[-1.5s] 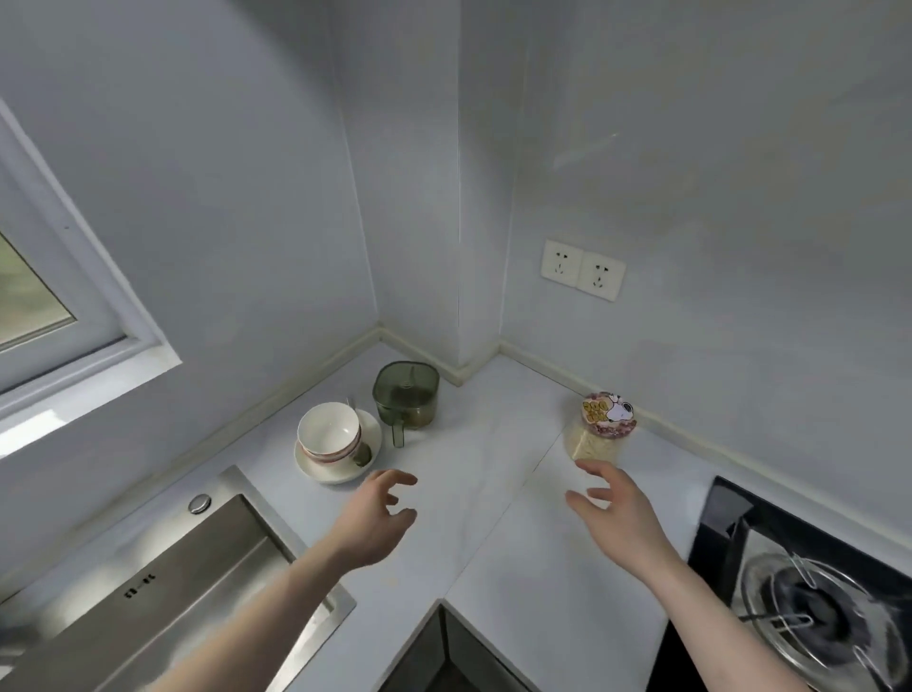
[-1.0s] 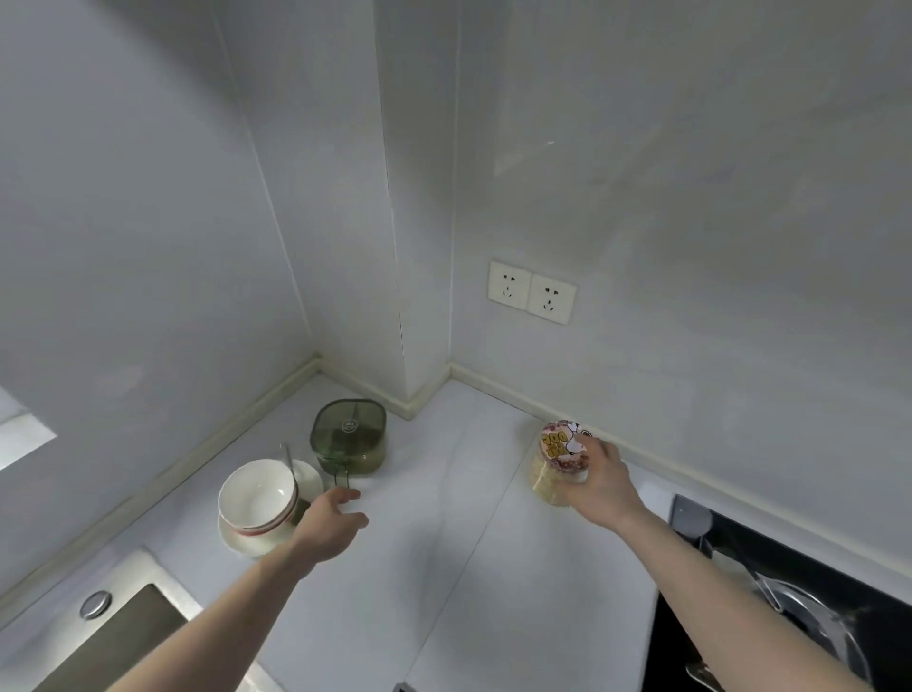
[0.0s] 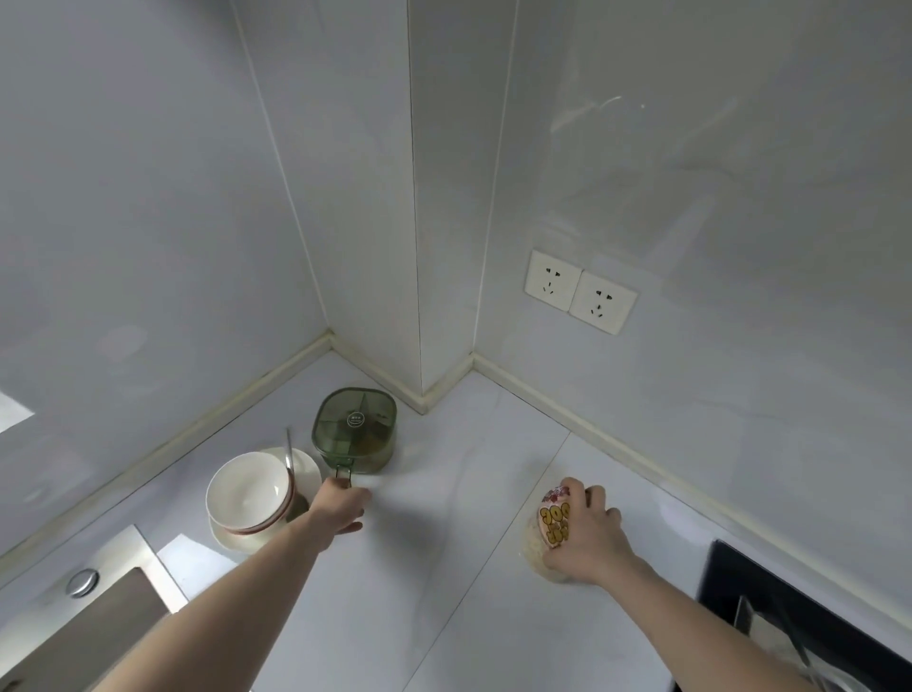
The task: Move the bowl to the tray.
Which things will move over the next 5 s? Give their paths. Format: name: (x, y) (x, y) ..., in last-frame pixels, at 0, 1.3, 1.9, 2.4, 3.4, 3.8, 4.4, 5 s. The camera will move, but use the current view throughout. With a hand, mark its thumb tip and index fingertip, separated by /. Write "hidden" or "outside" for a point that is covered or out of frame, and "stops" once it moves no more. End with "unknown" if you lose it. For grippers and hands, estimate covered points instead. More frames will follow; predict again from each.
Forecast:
green transparent seasoning box with handle: (355, 429) (369, 462) (389, 550) (437, 614) outside hidden hidden hidden
jar with Snoopy lid: (556, 531) (547, 578) (546, 580) outside hidden hidden hidden hidden
left hand: (368, 497)/(363, 494) (390, 501)/(392, 506) (372, 627)/(387, 629) (381, 681)/outside outside unknown
right hand: (548, 553)/(562, 488) (510, 602)/(565, 542) (510, 613)/(548, 568) outside/(591, 661) outside unknown

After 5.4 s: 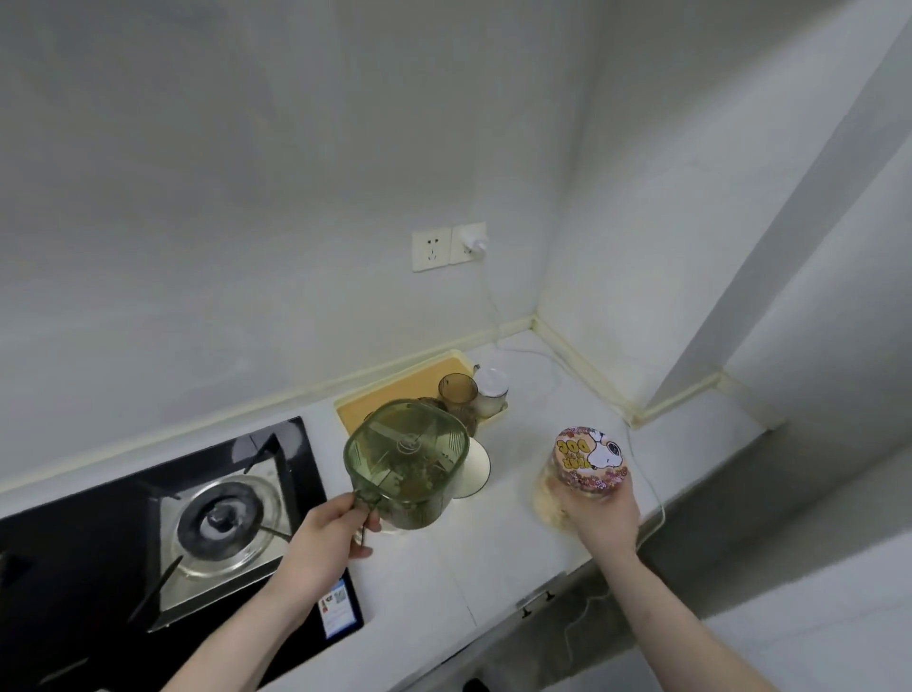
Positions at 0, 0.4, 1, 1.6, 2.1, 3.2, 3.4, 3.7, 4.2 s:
green transparent seasoning box with handle: (408, 461) (441, 416) (451, 395) (457, 375) (457, 379) (545, 431) (554, 445) (558, 470) (544, 464)
jar with Snoopy lid: (581, 472) (588, 421) (574, 390) (548, 358) (516, 348) stops
left hand: (357, 513)/(374, 531) (388, 484)/(405, 495) (402, 469)/(421, 482) (407, 451)/(429, 463) (411, 458)/(431, 469) (500, 478)/(515, 489) (522, 485)/(533, 496) (527, 499)/(533, 514) (504, 505)/(521, 488)
right hand: (548, 477)/(593, 461) (556, 427)/(596, 422) (548, 401)/(582, 393) (523, 372)/(548, 371) (522, 371)/(529, 358) (589, 442)/(578, 443) (579, 460)/(585, 461) (580, 487)/(585, 485) (575, 479)/(569, 488)

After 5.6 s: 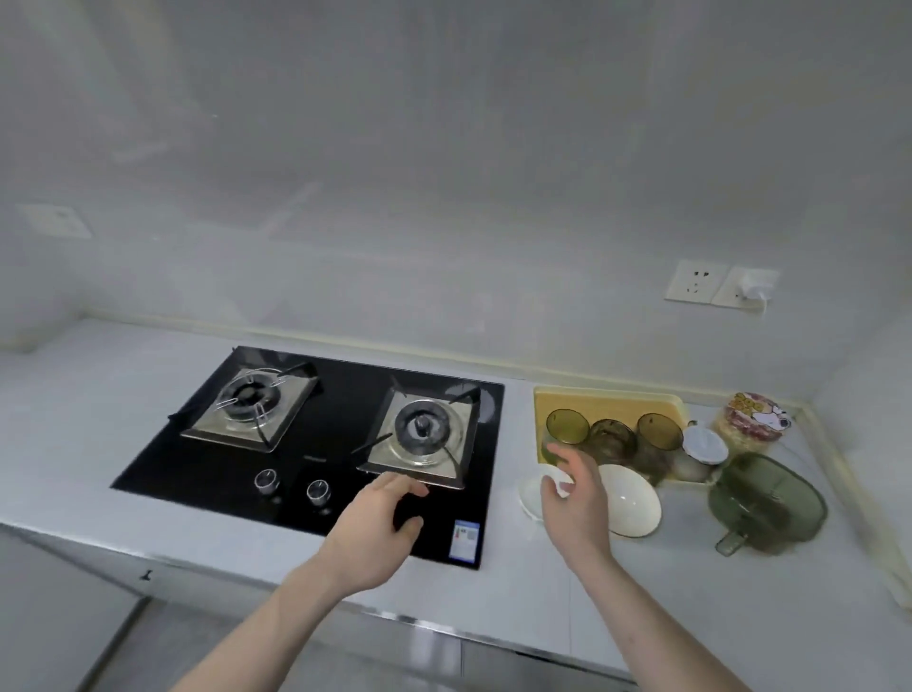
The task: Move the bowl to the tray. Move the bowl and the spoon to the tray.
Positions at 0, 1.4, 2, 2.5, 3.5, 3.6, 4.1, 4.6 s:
left hand: (418, 519)/(428, 492) outside outside outside outside outside outside outside
right hand: (549, 482)/(544, 449) outside outside outside outside outside outside outside

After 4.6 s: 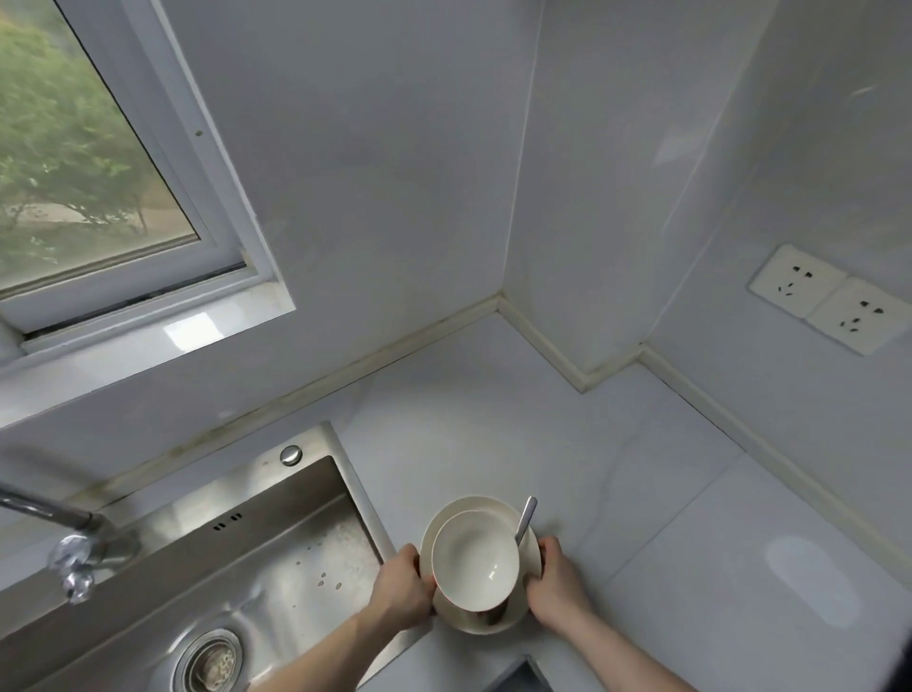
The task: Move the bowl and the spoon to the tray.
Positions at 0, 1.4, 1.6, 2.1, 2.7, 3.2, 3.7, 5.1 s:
plate with stacked bowls and spoon: (477, 564) outside hidden hidden hidden hidden hidden hidden
left hand: (432, 572)/(421, 579) outside outside unknown
right hand: (534, 580)/(530, 557) outside unknown

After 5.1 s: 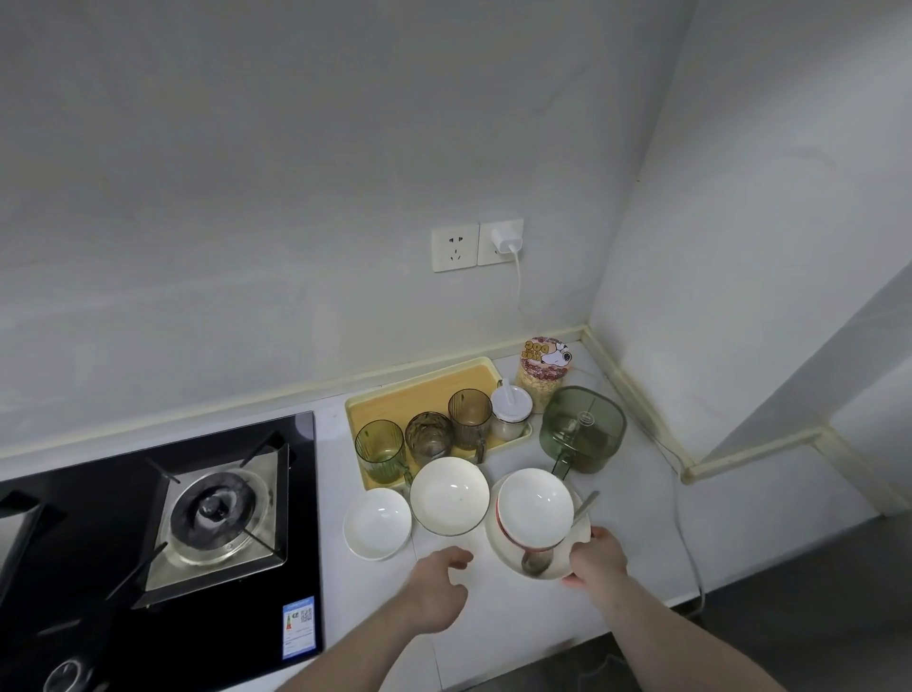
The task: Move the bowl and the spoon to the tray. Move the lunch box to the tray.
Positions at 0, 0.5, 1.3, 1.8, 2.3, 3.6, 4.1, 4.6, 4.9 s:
plate with stacked bowls and spoon: (537, 518) (537, 493) stops
left hand: (454, 588)/(469, 555) (416, 590)/(438, 554) outside unknown
right hand: (576, 552)/(577, 538) (559, 540)/(563, 530) outside unknown

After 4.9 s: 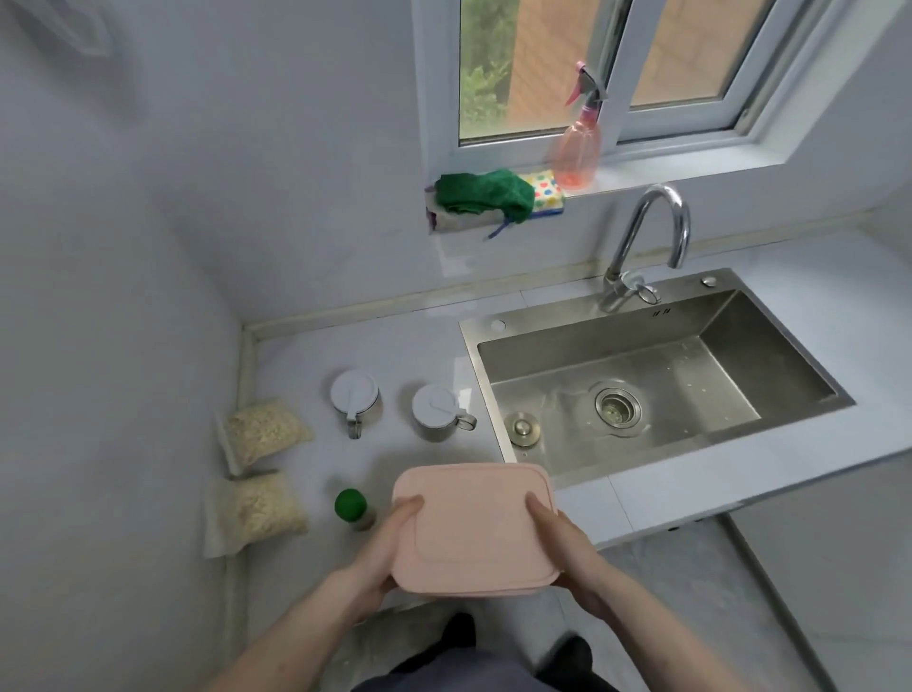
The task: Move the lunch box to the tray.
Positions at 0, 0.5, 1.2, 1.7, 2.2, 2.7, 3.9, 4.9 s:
stacked pink lunch boxes: (475, 528) (569, 536) outside outside hidden hidden hidden hidden
left hand: (421, 503)/(437, 518) (531, 489)/(533, 503) outside outside unknown
right hand: (527, 498)/(517, 511) (647, 535)/(627, 545) outside outside unknown

